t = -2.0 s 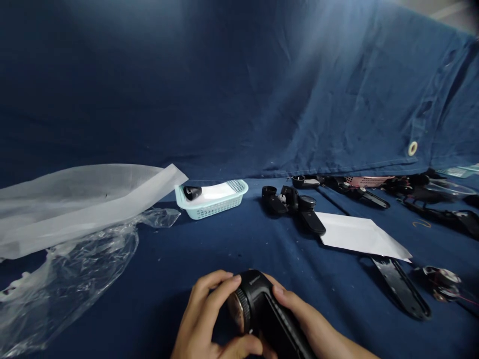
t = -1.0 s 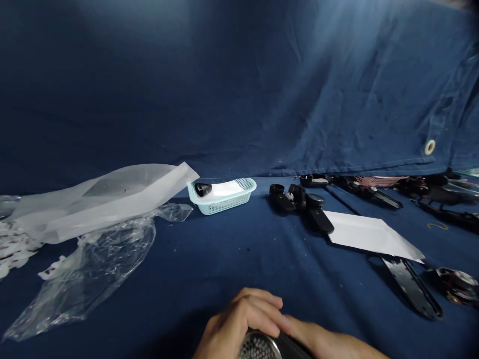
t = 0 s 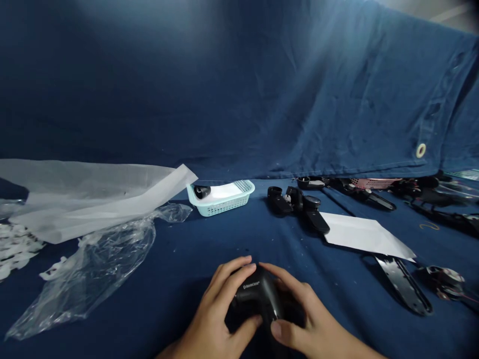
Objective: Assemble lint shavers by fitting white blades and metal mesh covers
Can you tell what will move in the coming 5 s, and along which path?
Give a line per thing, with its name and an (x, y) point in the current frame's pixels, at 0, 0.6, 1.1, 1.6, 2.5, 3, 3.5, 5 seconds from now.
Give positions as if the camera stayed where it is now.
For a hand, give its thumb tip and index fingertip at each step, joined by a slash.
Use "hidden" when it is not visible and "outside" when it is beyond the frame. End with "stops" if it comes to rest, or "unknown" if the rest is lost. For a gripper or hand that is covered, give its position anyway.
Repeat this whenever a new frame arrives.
black lint shaver body: (268, 301) (269, 306) (262, 297) (224, 305) (209, 320) (208, 309) (192, 310) (184, 347)
round metal mesh cover: hidden hidden hidden (210, 265) (201, 276) (241, 277) hidden (213, 281)
left hand: (248, 313)/(255, 270) (267, 331)/(256, 270) (259, 306)/(245, 253) outside/(224, 278) outside/(218, 307) unknown
right hand: (270, 326)/(263, 268) (271, 321)/(262, 273) (270, 319)/(255, 262) (222, 331)/(240, 264) (219, 310)/(217, 278) (224, 309)/(227, 264) (217, 322)/(226, 264) outside/(227, 264)

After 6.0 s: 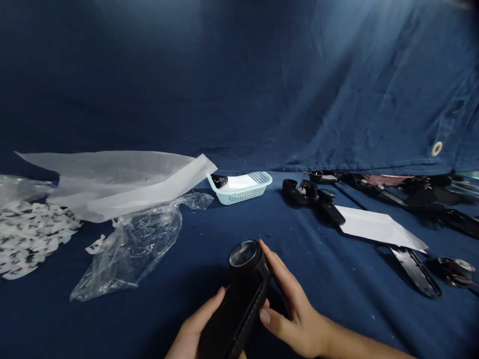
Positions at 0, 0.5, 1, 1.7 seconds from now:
black lint shaver body: (239, 307) (241, 301) (236, 299) (226, 272)
round metal mesh cover: (244, 254) (237, 255) (236, 248) (256, 260)
left hand: (228, 288)/(253, 319) (233, 293)/(254, 336) (228, 287)/(236, 278) (222, 295)/(217, 255)
right hand: (259, 315)/(264, 248) (257, 312)/(258, 251) (257, 305)/(258, 250) (257, 290)/(261, 252)

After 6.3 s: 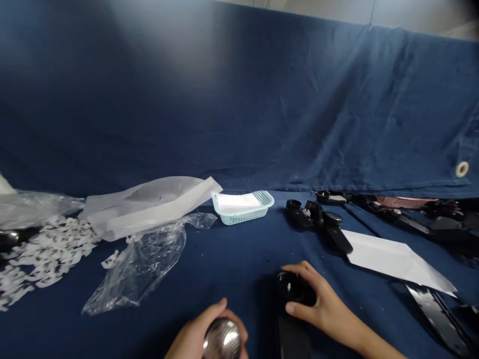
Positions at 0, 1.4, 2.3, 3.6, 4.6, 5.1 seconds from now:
black lint shaver body: (293, 321) (297, 335) (297, 343) (301, 351) outside outside
round metal mesh cover: (222, 340) (251, 290) (260, 290) (250, 276) (253, 283) (250, 284)
left hand: (227, 294)/(240, 334) (253, 299)/(255, 265) (259, 302)/(261, 271) (252, 284)/(252, 263) (254, 290)/(256, 265) (252, 285)/(252, 265)
right hand: (286, 303)/(282, 270) (295, 321)/(282, 270) (298, 335)/(284, 271) (300, 343)/(292, 314) outside/(303, 338) outside/(299, 333)

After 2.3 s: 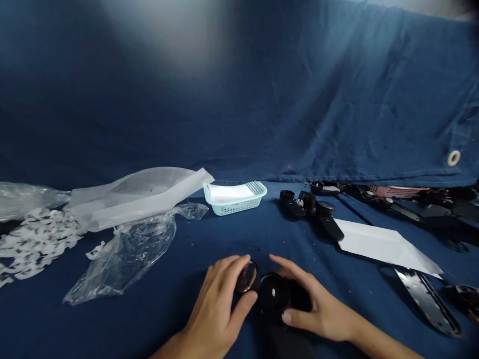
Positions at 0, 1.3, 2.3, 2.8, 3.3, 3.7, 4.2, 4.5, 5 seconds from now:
black lint shaver body: (283, 327) (286, 335) (290, 343) (290, 346) (291, 344) (291, 345) (291, 345) (291, 347) (292, 341)
round metal mesh cover: (246, 276) (238, 264) (241, 271) (238, 271) (237, 271) (237, 271) (237, 271) (237, 271) (241, 272)
left hand: (245, 288)/(248, 258) (239, 271)/(240, 251) (242, 277)/(245, 253) (239, 272)/(241, 254) (241, 271)/(241, 257) (241, 271)/(240, 255) (241, 271)/(240, 255) (241, 272)/(240, 255) (241, 274)/(250, 259)
right hand: (284, 319)/(273, 259) (285, 327)/(279, 300) outside/(289, 322) outside/(285, 317) outside/(284, 320) outside/(287, 322) outside/(287, 334) outside/(289, 330) outside/(287, 331)

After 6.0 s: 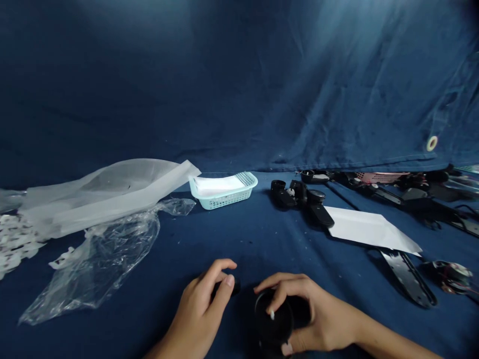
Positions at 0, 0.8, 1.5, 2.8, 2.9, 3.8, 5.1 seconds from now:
black lint shaver body: (275, 333) (277, 340) (276, 343) (276, 341) (276, 341) (286, 286) (306, 262)
round metal mesh cover: (231, 285) (237, 297) (240, 303) (240, 302) (240, 303) hidden (270, 241)
left hand: (231, 276)/(237, 267) (241, 311)/(239, 282) (248, 323)/(244, 288) (247, 323)/(246, 289) (245, 324)/(246, 289) (258, 235)/(264, 236) (275, 249)/(283, 225)
right hand: outside/(271, 320) outside/(273, 318) outside/(273, 322) outside/(271, 319) outside/(270, 318) (281, 276)/(279, 234) (308, 241)/(296, 219)

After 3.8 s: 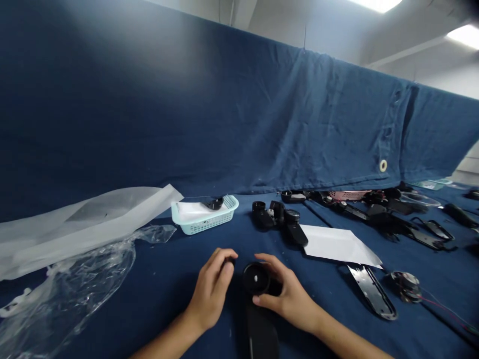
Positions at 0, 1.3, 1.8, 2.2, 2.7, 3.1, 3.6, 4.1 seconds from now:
black lint shaver body: (260, 313) (277, 285) (278, 289) (280, 277) (273, 279) (269, 272) (272, 276) (276, 282)
round metal mesh cover: hidden (246, 266) (255, 274) (235, 257) (221, 279) stops
black shaver housing shell: (214, 203) (214, 203) (214, 203) (214, 203) (214, 203) (214, 201) (215, 197) (238, 238)
left hand: (233, 261)/(240, 261) (246, 274)/(253, 249) (259, 294)/(261, 251) (241, 263)/(237, 250) (218, 210)/(215, 210) (216, 206)/(214, 201) (208, 201)/(207, 197) (216, 240)/(221, 248)
right hand: (256, 303)/(255, 258) (277, 264)/(270, 242) (270, 292)/(274, 252) (281, 267)/(286, 242) (274, 248)/(271, 243) (274, 252)/(267, 244) (271, 253)/(266, 245) (278, 250)/(267, 246)

